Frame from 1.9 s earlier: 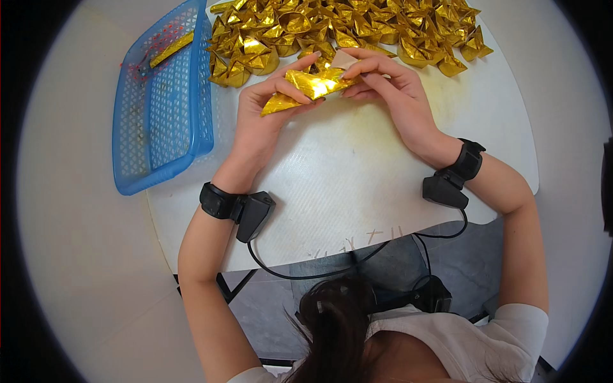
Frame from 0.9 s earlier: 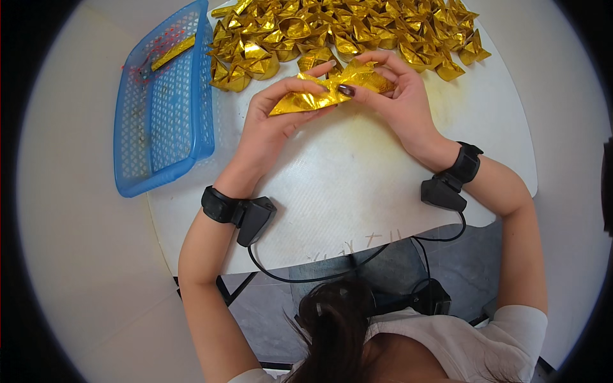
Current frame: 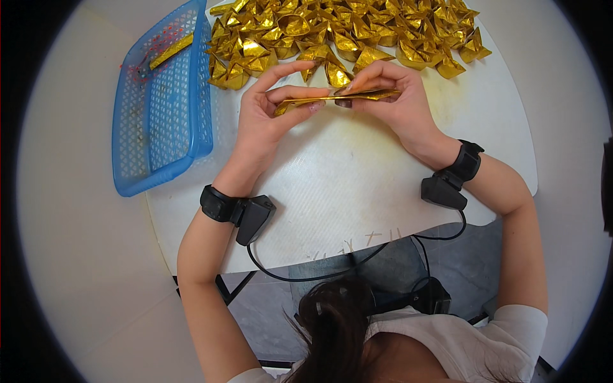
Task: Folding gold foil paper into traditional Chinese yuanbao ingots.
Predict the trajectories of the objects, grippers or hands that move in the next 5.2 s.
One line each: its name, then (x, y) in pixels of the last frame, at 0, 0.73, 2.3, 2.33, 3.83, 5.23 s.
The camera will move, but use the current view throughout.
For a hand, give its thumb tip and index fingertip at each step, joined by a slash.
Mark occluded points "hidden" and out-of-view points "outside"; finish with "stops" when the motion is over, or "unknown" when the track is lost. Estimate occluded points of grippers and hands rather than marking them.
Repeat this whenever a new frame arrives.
gold foil paper ingot: (333, 97) (324, 89) (342, 83) (342, 83) (314, 84) (321, 93)
left hand: (316, 108)/(309, 63) (305, 96)/(300, 67) (324, 103)/(313, 66) (323, 103)/(312, 69) (301, 85)/(278, 49) (318, 101)/(313, 78)
right hand: (351, 103)/(351, 84) (352, 112)/(338, 101) (358, 91)/(359, 69) (359, 91)/(359, 70) (342, 112)/(326, 106) (342, 113)/(348, 88)

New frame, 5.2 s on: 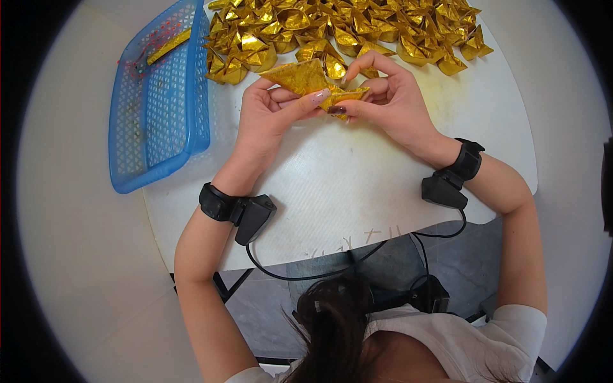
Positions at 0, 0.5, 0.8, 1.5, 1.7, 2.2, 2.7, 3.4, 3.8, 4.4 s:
gold foil paper ingot: (321, 88) (323, 89) (330, 119) (337, 124) (333, 109) (321, 82) (326, 83) (333, 90) (331, 95) (322, 89)
left hand: (317, 96)/(312, 73) (318, 102)/(312, 73) (311, 93)/(314, 72) (331, 113)/(329, 80) (321, 100)/(318, 70) (306, 81)/(312, 64) (306, 84)/(315, 69) (316, 92)/(319, 75) (319, 97)/(320, 79) (324, 102)/(313, 57)
right hand: (342, 108)/(348, 82) (342, 109)/(338, 89) (351, 102)/(343, 94) (353, 110)/(329, 95) (353, 118)/(328, 110) (345, 104)/(343, 97) (351, 92)/(355, 93) (345, 103)/(352, 90) (341, 111)/(347, 90) (348, 90)/(340, 90)

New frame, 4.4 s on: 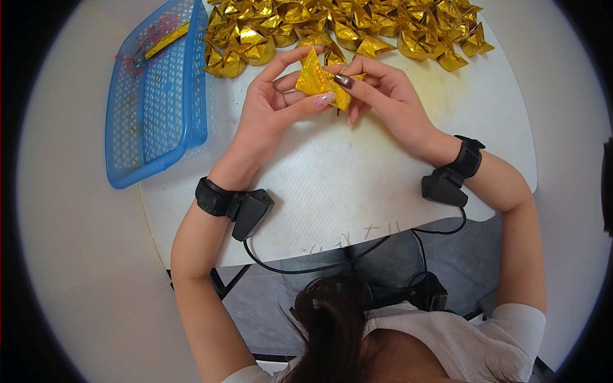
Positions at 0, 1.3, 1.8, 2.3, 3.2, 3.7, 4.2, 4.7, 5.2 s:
gold foil paper ingot: (322, 82) (317, 85) (318, 84) (318, 85) (320, 102) (329, 104) (336, 100) (341, 122) (335, 106)
left hand: (324, 95)/(313, 51) (327, 96)/(317, 56) (322, 88)/(321, 72) (322, 88)/(318, 74) (300, 69)/(322, 71) (307, 84)/(325, 81) (318, 105)/(333, 82) (328, 121)/(332, 106) (316, 104)/(324, 91)
right hand: (349, 84)/(340, 84) (346, 93)/(331, 100) (350, 87)/(345, 80) (349, 90)/(342, 81) (342, 100)/(332, 98) (346, 100)/(331, 100) (359, 85)/(337, 87) (353, 93)/(339, 105) (359, 89)/(342, 95)

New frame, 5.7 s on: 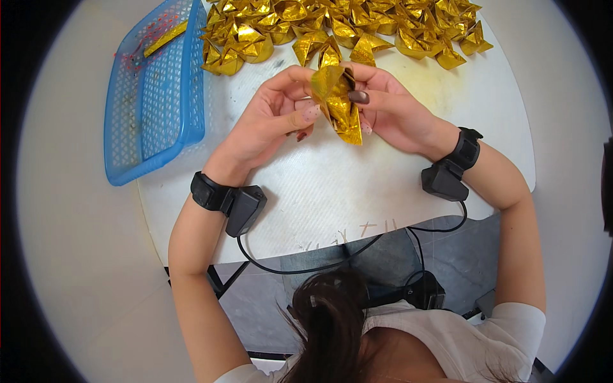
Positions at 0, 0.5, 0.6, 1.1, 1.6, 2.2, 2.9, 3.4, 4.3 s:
gold foil paper ingot: (337, 102) (335, 112) (333, 112) (331, 108) (331, 105) (339, 98) (319, 72) (325, 80) (307, 62)
left hand: (313, 110)/(321, 81) (295, 69)/(325, 95) (287, 63)/(322, 95) (287, 73)/(317, 88) (288, 77)/(319, 84) (305, 83)/(324, 84) (291, 66)/(296, 68) (301, 72)/(302, 75) (290, 79)/(276, 28)
right hand: (353, 96)/(331, 85) (362, 110)/(344, 96) (361, 113)/(343, 97) (351, 117)/(335, 95) (345, 120)/(334, 94) (348, 89)/(337, 89) (346, 110)/(341, 59) (340, 117)/(335, 103) (352, 91)/(335, 62)

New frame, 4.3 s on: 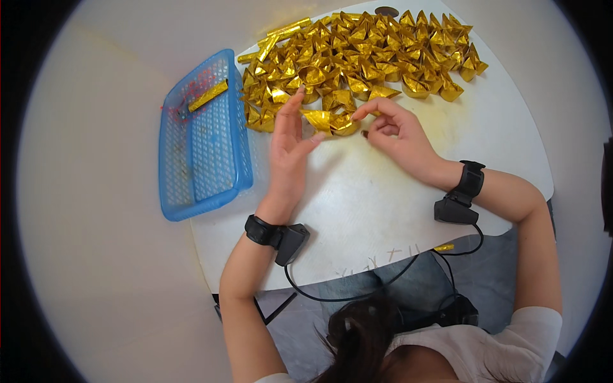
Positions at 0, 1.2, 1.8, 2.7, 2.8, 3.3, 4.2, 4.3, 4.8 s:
gold foil paper ingot: (331, 123) (332, 148) (337, 160) (337, 160) hidden hidden hidden hidden (353, 109)
folded gold foil sheet with tan backing: (208, 96) (208, 98) (218, 95) (297, 140) (322, 163) (337, 140) (352, 124) (351, 123) (351, 133)
left hand: (320, 139)/(303, 96) (220, 93)/(214, 93) (216, 116)/(217, 103) (302, 131)/(287, 105) (341, 158)/(326, 126) (341, 136)/(313, 101) (331, 136)/(316, 108) (335, 136)/(317, 106) (332, 130)/(328, 125)
right hand: (370, 143)/(354, 119) (365, 149)/(349, 141) (367, 156)/(355, 158) (366, 171)/(350, 170) (363, 177)/(344, 170) (357, 143)/(353, 123) (360, 153)/(353, 119) (359, 148)/(350, 120) (355, 155)/(344, 123)

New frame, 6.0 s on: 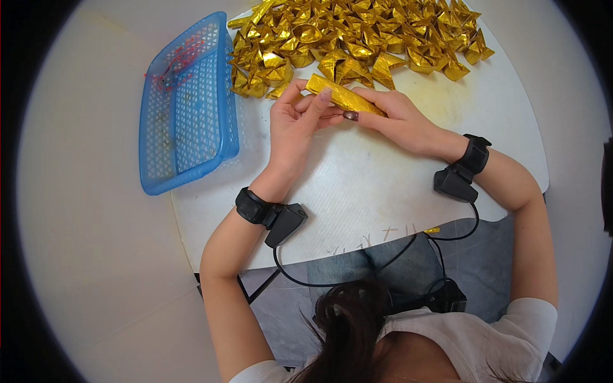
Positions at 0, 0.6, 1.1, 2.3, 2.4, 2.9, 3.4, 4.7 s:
folded gold foil sheet with tan backing: (346, 98) (344, 97) (350, 107) (352, 105) (353, 105) (354, 97) (350, 95) (349, 112)
left hand: (328, 92)/(325, 89) (321, 88)/(326, 88) (326, 90)/(329, 87) (321, 93)/(316, 109) (322, 93)/(313, 111) (333, 108)/(311, 106) (327, 100)/(302, 64) (329, 101)/(305, 77)
right hand: (356, 117)/(340, 97) (355, 115)/(339, 106) (367, 99)/(369, 117) (372, 87)/(368, 98) (371, 88)/(366, 99) (380, 81)/(367, 83) (378, 78)/(364, 83) (366, 101)/(360, 113)

